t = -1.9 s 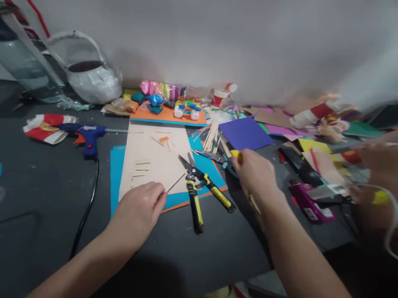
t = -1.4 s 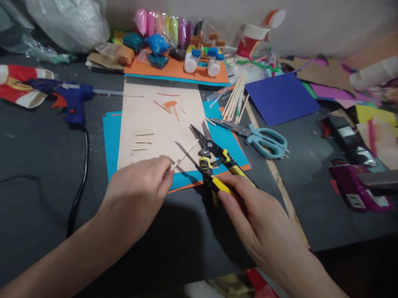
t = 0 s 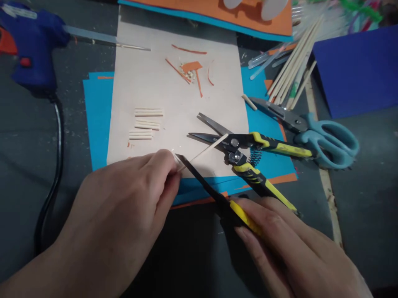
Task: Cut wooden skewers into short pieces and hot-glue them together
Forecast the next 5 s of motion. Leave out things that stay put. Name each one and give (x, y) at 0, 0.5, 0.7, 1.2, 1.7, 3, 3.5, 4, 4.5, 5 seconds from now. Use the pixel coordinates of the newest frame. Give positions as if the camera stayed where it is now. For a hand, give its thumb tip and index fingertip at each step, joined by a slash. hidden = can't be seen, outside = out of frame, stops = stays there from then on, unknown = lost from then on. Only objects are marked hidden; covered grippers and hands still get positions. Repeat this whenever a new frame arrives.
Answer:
yellow utility knife: (239, 214) (242, 210) (242, 209) (241, 211) (242, 214) (246, 221) (236, 211) (264, 197) (304, 177) (319, 176)
thin wooden skewer: (201, 153) (201, 153) (204, 151) (205, 152) (206, 152) (209, 155) (207, 155) (211, 158) (222, 171) (209, 181)
left hand: (174, 175)/(172, 181) (171, 176)/(167, 182) (174, 172)/(172, 180) (178, 171)/(178, 179) (176, 168)/(177, 182) (175, 172)/(177, 185) (175, 172)/(175, 185) (182, 173)/(180, 179) (188, 177)/(195, 180) (200, 188)/(200, 189)

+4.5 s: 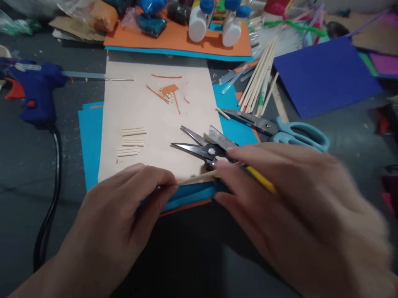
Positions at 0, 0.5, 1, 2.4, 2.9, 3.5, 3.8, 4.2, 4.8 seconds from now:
yellow utility knife: (258, 176) (268, 175) (268, 175) (270, 173) (263, 168) (296, 112) (300, 119) stops
black and yellow-green snips: (213, 156) (213, 156) (213, 156) (213, 156) (213, 156) (213, 156) (217, 155) (262, 143) (202, 171)
thin wooden skewer: (197, 177) (189, 187) (188, 187) (185, 178) stops
short wooden skewer piece: hidden hidden hidden (177, 174) (180, 176) (173, 164) (165, 158) (154, 154) (132, 143)
left hand: (168, 185)/(173, 188) (178, 194)/(182, 195) (170, 194)/(180, 202) (177, 177)/(182, 180) (176, 178)/(184, 181) (168, 167)/(179, 169) (162, 160)/(172, 160) (151, 157)/(160, 154) (130, 148)/(133, 140)
right hand: (236, 192)/(218, 182) (200, 180)/(209, 208) (209, 197)/(198, 210) (250, 167)/(245, 161) (264, 176)/(267, 175) (259, 153)/(272, 134) (246, 191)/(254, 154) (267, 189)/(264, 149) (210, 196)/(214, 166)

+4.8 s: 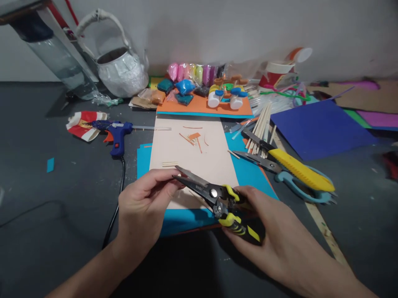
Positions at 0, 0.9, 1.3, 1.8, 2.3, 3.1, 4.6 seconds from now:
black and yellow-green snips: (219, 199) (226, 202) (222, 203) (222, 205) (226, 207) stops
short wooden skewer piece: (178, 175) (185, 178) (185, 180) (185, 182) (187, 183) (188, 186) (187, 180)
left hand: (176, 178)/(180, 174) (178, 180)/(190, 178) (175, 182)/(187, 182) (174, 182)/(186, 185) (176, 183)/(188, 186) (181, 185)/(191, 192) (182, 181)/(192, 190)
right hand: (226, 220)/(228, 195) (237, 223)/(231, 202) (238, 227)/(229, 204) (237, 228)/(231, 206) (238, 233)/(231, 213) (245, 225)/(241, 217) (239, 224)/(236, 209)

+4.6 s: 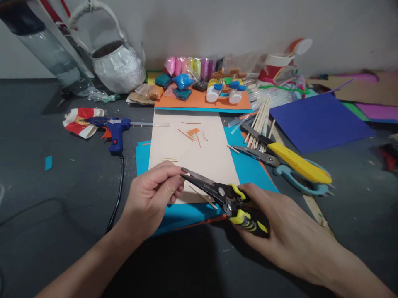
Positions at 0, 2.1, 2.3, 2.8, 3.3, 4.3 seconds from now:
black and yellow-green snips: (227, 199) (241, 182) (240, 192) (227, 211) (232, 201) (228, 210)
short wooden skewer piece: (186, 174) (101, 163) (158, 172) (178, 191) (180, 185) (181, 189)
left hand: (181, 175)/(191, 183) (113, 159)/(132, 168) (159, 172)/(169, 170) (173, 190)/(178, 187) (175, 182)/(179, 184) (178, 185)/(182, 184)
right hand: (238, 216)/(235, 202) (247, 205)/(245, 184) (246, 212)/(240, 191) (240, 230)/(230, 202) (239, 224)/(236, 210) (244, 229)/(240, 214)

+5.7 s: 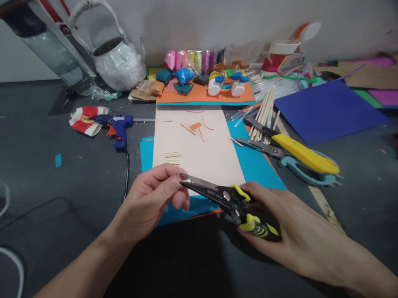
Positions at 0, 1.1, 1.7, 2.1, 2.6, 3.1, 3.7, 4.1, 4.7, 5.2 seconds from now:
black and yellow-green snips: (233, 203) (240, 169) (238, 163) (235, 166) (238, 167) (219, 185) (229, 194) (229, 191) (233, 196) (232, 197)
thin wooden skewer: (207, 194) (207, 194) (207, 194) (208, 196) (206, 190) (206, 206) (179, 178) (193, 190) (186, 180) (185, 180)
short wooden skewer piece: (185, 180) (192, 180) (188, 189) hidden hidden hidden hidden hidden hidden hidden
left hand: (185, 173)/(189, 181) (192, 179)/(197, 178) (194, 181)/(190, 188) (201, 197)/(203, 199) (204, 191)/(203, 193) (209, 190)/(199, 203) (181, 177)/(176, 177) (199, 186)/(205, 197) (186, 179)/(177, 202) (187, 179)/(177, 202)
right hand: (243, 222)/(235, 201) (247, 191)/(255, 178) (247, 186)/(258, 169) (245, 189)/(253, 171) (246, 195)/(250, 169) (229, 213)/(232, 183) (232, 216)/(232, 185) (233, 213)/(234, 188) (238, 217)/(233, 189) (240, 222)/(232, 192)

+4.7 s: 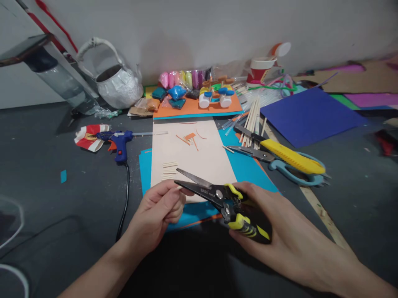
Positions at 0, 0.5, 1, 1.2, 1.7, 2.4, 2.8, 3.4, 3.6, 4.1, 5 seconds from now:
black and yellow-green snips: (225, 200) (224, 202) (225, 203) (225, 204) (226, 205) (229, 203) (228, 207) (232, 209) (230, 211) (227, 215) (224, 209)
thin wooden skewer: (178, 188) (178, 188) (180, 190) (181, 190) (175, 189) (175, 185) (175, 189) (172, 192) (168, 195) (181, 201) (179, 196)
left hand: (179, 187)/(172, 209) (180, 187)/(173, 210) (180, 189)/(186, 205) (178, 188)/(186, 205) (173, 188)/(175, 217) (172, 184)/(184, 194) (173, 188)/(186, 193) (165, 175)/(176, 197) (170, 182)/(175, 185) (178, 204)/(182, 216) (176, 199)/(179, 213)
right hand: (231, 221)/(225, 194) (234, 225)/(224, 197) (238, 226)/(230, 207) (239, 224)/(232, 216) (237, 225)/(228, 209) (237, 227)/(236, 216) (238, 233)/(234, 221) (246, 230)/(239, 220) (249, 232)/(235, 210) (244, 234)/(230, 212) (240, 228)/(233, 219)

